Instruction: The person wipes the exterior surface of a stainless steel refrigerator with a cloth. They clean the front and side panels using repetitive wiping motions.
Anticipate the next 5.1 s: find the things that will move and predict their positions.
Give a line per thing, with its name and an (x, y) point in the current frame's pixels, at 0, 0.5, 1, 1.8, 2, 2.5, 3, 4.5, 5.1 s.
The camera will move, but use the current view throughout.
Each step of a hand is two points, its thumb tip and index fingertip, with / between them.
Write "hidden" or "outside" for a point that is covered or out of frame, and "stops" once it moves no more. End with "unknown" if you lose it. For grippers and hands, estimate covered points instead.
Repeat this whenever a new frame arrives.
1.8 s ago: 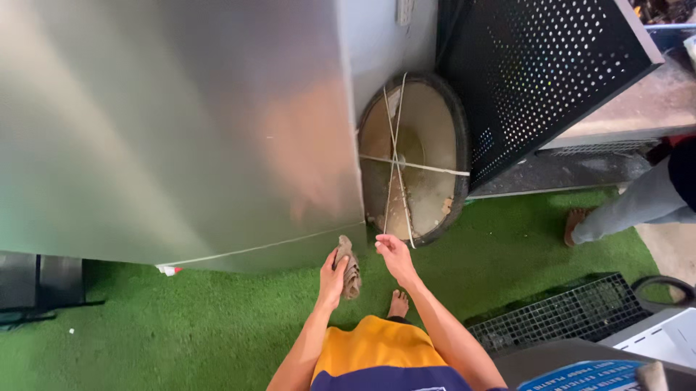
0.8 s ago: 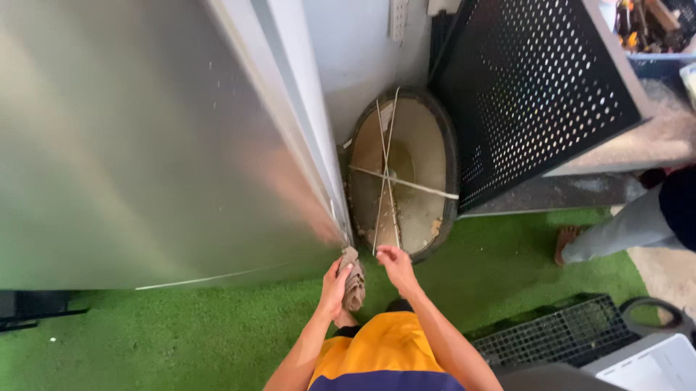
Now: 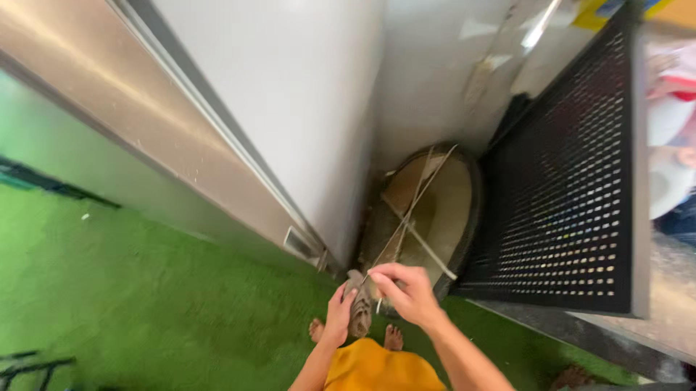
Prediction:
gray-brown cleaning cloth: (359, 304) (346, 277) (345, 279) (359, 245) (364, 237) (363, 249) (361, 259) (347, 245) (343, 248)
left hand: (353, 291)/(354, 283) (341, 264)/(340, 257) (339, 264)/(339, 257) (363, 258)/(351, 235) (370, 263)/(360, 234) (364, 263)/(343, 234) (352, 266)/(354, 250) (351, 259)/(349, 248) (341, 266)/(337, 248)
right hand: (378, 279)/(373, 276) (425, 287)/(444, 287) (379, 230)/(388, 211) (362, 250)/(361, 242) (365, 254)/(361, 240) (370, 252)/(368, 235) (372, 258)/(361, 242) (358, 264)/(357, 233) (346, 272)/(350, 235)

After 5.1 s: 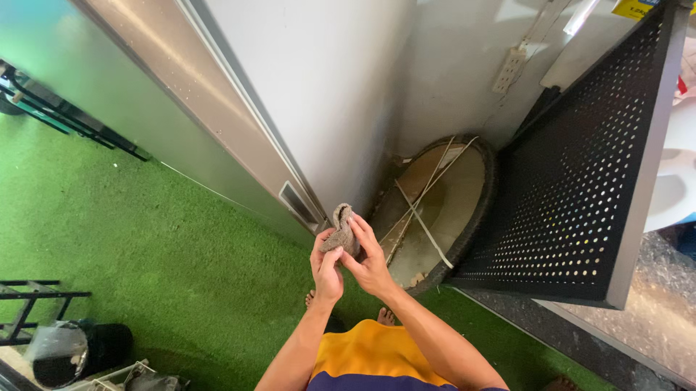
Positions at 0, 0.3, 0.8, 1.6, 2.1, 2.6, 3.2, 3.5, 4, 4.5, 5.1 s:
gray-brown cleaning cloth: (341, 232) (343, 232) (350, 230) (345, 235) (339, 238) (333, 242) (340, 221) (327, 196) (336, 198) (349, 227) (369, 171)
left hand: (337, 249)/(336, 232) (340, 247)/(338, 229) (339, 244)/(334, 226) (344, 250)/(343, 236) (341, 251)/(337, 234) (339, 252)/(335, 235) (326, 254)/(326, 237) (319, 256)/(321, 243) (307, 253)/(311, 243) stops
right hand: (341, 255)/(349, 220) (343, 252)/(351, 219) (348, 248)/(360, 217) (347, 253)/(354, 224) (341, 254)/(347, 226) (337, 260)/(341, 229) (343, 228)/(340, 204) (325, 200)/(335, 181) (339, 194)/(346, 179) (345, 236)/(350, 220) (356, 184)/(357, 169)

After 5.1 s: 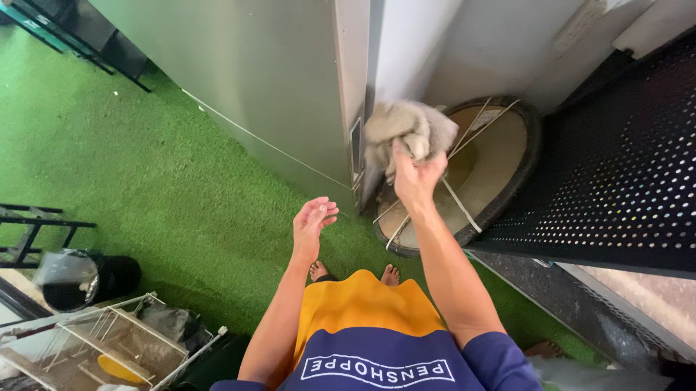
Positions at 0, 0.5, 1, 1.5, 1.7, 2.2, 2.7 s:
gray-brown cleaning cloth: (408, 133) (365, 213) (373, 194) (362, 203) (357, 231) (360, 195) (371, 210)
right hand: (391, 145)/(395, 129) (367, 217)/(365, 196) (374, 195)/(381, 184) (360, 205)/(362, 195) (362, 231)/(359, 224) (359, 200)/(366, 185) (369, 215)/(370, 202)

